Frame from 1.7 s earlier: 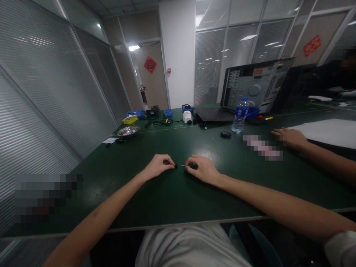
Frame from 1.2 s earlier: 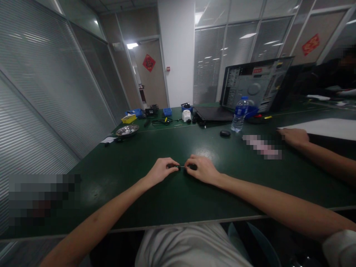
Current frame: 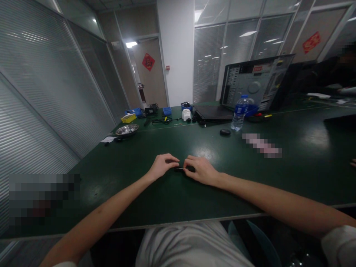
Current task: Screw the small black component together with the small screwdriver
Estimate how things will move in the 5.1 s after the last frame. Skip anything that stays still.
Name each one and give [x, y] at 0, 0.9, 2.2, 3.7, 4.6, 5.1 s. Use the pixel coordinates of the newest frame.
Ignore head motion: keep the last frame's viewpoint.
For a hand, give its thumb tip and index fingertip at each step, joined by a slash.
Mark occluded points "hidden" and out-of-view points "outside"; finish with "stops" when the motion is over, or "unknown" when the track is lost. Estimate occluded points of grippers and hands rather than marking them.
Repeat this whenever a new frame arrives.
left hand: [179, 165]/[180, 163] [176, 167]/[179, 165] [124, 148]/[125, 147] [134, 150]/[134, 148] [155, 157]/[157, 155] [179, 171]/[182, 168]

